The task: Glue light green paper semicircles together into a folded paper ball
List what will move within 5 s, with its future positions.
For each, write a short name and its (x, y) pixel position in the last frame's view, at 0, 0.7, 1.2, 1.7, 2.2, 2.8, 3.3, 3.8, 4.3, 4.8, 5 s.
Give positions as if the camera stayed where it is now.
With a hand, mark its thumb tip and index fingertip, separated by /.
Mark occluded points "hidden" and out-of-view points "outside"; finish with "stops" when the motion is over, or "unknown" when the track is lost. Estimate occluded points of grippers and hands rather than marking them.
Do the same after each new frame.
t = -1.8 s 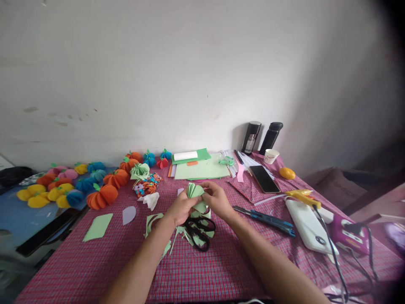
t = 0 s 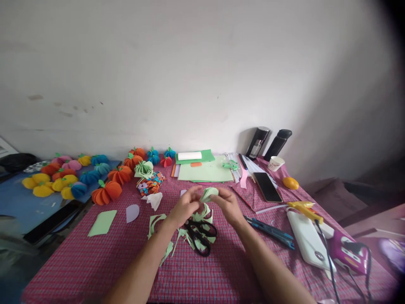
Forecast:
stack of light green paper semicircles: (209, 194) (216, 198) (219, 195) (219, 198) (225, 204) stops
lilac paper template: (184, 193) (184, 193) (187, 195) (188, 195) (183, 191) (180, 252) (182, 251) (184, 254) (190, 261) (239, 248) (238, 250)
black scissors: (199, 234) (199, 234) (199, 234) (199, 234) (192, 229) (215, 240) (241, 271) (263, 258) (279, 254) stops
pile of light green paper scraps: (180, 231) (180, 231) (180, 231) (180, 231) (180, 231) (180, 231) (180, 231) (180, 231) (180, 231) (171, 233) (169, 230)
left hand: (200, 204)/(202, 188) (184, 192)/(185, 188) (186, 200)/(187, 191) (185, 199)/(184, 193) (179, 190)/(180, 191) (177, 249)/(176, 245) (174, 250)/(175, 242) (178, 253)/(177, 249) (184, 259)/(186, 255) (222, 240)/(224, 220) (203, 232)/(205, 230)
right hand: (211, 196)/(209, 196) (222, 199)/(218, 199) (224, 199)/(221, 187) (223, 194)/(220, 183) (200, 240)/(199, 229) (220, 248)/(215, 241) (235, 271)/(230, 246) (268, 268)/(263, 253) (250, 248)/(247, 234) (240, 245)/(238, 249) (239, 248)/(238, 254)

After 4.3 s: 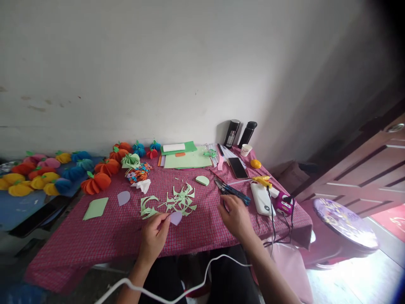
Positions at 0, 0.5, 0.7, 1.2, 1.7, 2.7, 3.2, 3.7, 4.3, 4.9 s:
lilac paper template: (176, 218) (212, 207) (211, 208) (209, 210) (209, 211) (210, 212) stops
pile of light green paper scraps: (172, 202) (161, 206) (158, 204) (149, 207) (138, 207) (137, 210) (137, 210) (131, 211) (138, 212) (132, 212)
left hand: (171, 219)/(173, 218) (201, 207)/(202, 192) (187, 204)/(188, 203) (181, 197)/(185, 189) (148, 206)/(151, 207) (191, 182)/(192, 176) (171, 184)/(175, 182) (162, 205)/(159, 194) (186, 198)/(186, 187) (165, 214)/(163, 202)
right hand: (219, 206)/(218, 198) (213, 206)/(212, 209) (212, 208)/(212, 213) (210, 210)/(210, 214) (211, 211)/(212, 217) (211, 212)/(211, 218) stops

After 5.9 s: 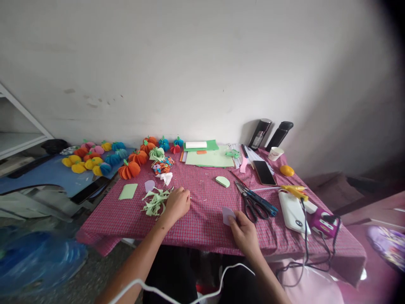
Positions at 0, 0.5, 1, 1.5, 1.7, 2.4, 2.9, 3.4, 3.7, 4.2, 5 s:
stack of light green paper semicircles: (223, 182) (223, 182) (223, 182) (223, 182) (223, 182) (226, 182) (227, 180) (198, 174) (196, 175) (204, 184) (204, 184)
lilac paper template: (228, 216) (228, 216) (228, 216) (227, 216) (228, 216) (228, 216) (227, 217) (224, 198) (212, 168) (208, 171) (208, 171)
pile of light green paper scraps: (156, 202) (158, 196) (154, 197) (148, 200) (146, 203) stops
left hand: (187, 197)/(188, 201) (165, 198)/(170, 193) (172, 201)/(173, 197) (177, 205)/(177, 193) (182, 212)/(183, 196) (224, 189)/(227, 180) (224, 182)/(227, 183) (200, 177)/(199, 172) (199, 177)/(198, 172) (199, 187)/(201, 169) (203, 184)/(204, 185)
right hand: (230, 217)/(230, 221) (230, 217)/(230, 221) (229, 217)/(229, 221) (230, 217)/(230, 223) (230, 217)/(230, 222) (230, 217)/(229, 222) (230, 217)/(229, 222) (225, 196)/(226, 201) (209, 173)/(211, 165) (208, 186)/(207, 187) (205, 183)/(206, 182)

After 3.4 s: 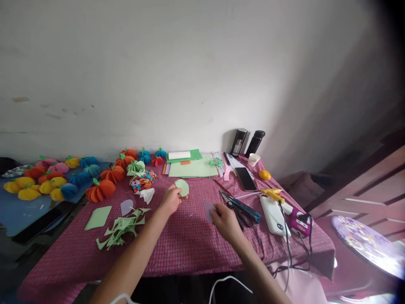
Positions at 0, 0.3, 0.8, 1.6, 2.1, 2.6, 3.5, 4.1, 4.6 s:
stack of light green paper semicircles: (182, 187) (179, 189) (188, 197) (188, 197) (185, 196) (175, 191) (174, 191) (176, 190) (178, 192)
light green paper semicircle: hidden hidden hidden hidden (190, 192) (185, 210) (191, 205) (191, 214) (190, 215)
lilac paper template: (210, 211) (196, 180) (192, 183) stops
left hand: (184, 191)/(183, 185) (183, 191)/(182, 186) (184, 202)/(185, 182) (187, 198)/(189, 199) (188, 199)/(189, 197) (174, 193)/(174, 190) (173, 192)/(174, 190) (177, 192)/(178, 189) (177, 194)/(178, 191)
right hand: (211, 209)/(212, 216) (193, 186)/(195, 177) (193, 200)/(192, 201) (190, 197)/(191, 196) (194, 189)/(197, 198) (189, 209)/(193, 212) (192, 203)/(197, 211) (187, 196)/(186, 194) (194, 218)/(192, 212)

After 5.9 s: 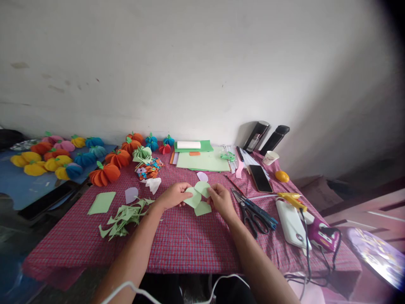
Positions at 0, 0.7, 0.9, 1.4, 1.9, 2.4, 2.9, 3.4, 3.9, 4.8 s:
stack of light green paper semicircles: (192, 198) (187, 193) (186, 192) (182, 189) stops
light green paper semicircle: (203, 209) (203, 209) (203, 209) (203, 209) (203, 208) (202, 209) (202, 199) (202, 199) (211, 188) (208, 192)
left hand: (193, 195)/(193, 194) (198, 192)/(197, 195) (197, 191)/(194, 192) (198, 203)/(196, 205) (196, 207)/(197, 207) (198, 211)/(198, 207) (198, 201)/(201, 200) (196, 201)/(200, 201) (198, 205)/(196, 209) (196, 207)/(195, 210)
right hand: (208, 189)/(210, 194) (204, 193)/(204, 193) (205, 193)/(208, 200) (211, 203)/(211, 206) (209, 210)/(209, 210) (209, 207)/(206, 206) (209, 200)/(207, 201) (210, 201)/(205, 202) (218, 192)/(214, 194) (214, 196)/(210, 198)

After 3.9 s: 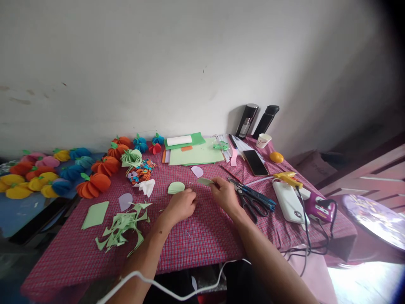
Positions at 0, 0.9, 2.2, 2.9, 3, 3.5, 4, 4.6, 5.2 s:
light green paper semicircle: (205, 182) (203, 186) (207, 182) (204, 185) (204, 185) (203, 186) (199, 196) stops
left hand: (195, 201)/(193, 205) (193, 203)/(193, 206) (206, 197)/(207, 201) (191, 184)/(191, 185) (190, 183)/(190, 186) (173, 174)/(176, 177) (199, 197)/(198, 197) (197, 195)/(193, 197) (198, 191)/(196, 195)
right hand: (213, 184)/(209, 187) (210, 189)/(207, 191) (213, 185)/(210, 187) (211, 187)/(209, 190) (211, 187)/(209, 190) (211, 188)/(208, 190) (204, 197)/(202, 200) (202, 192)/(203, 195) (204, 195)/(205, 199)

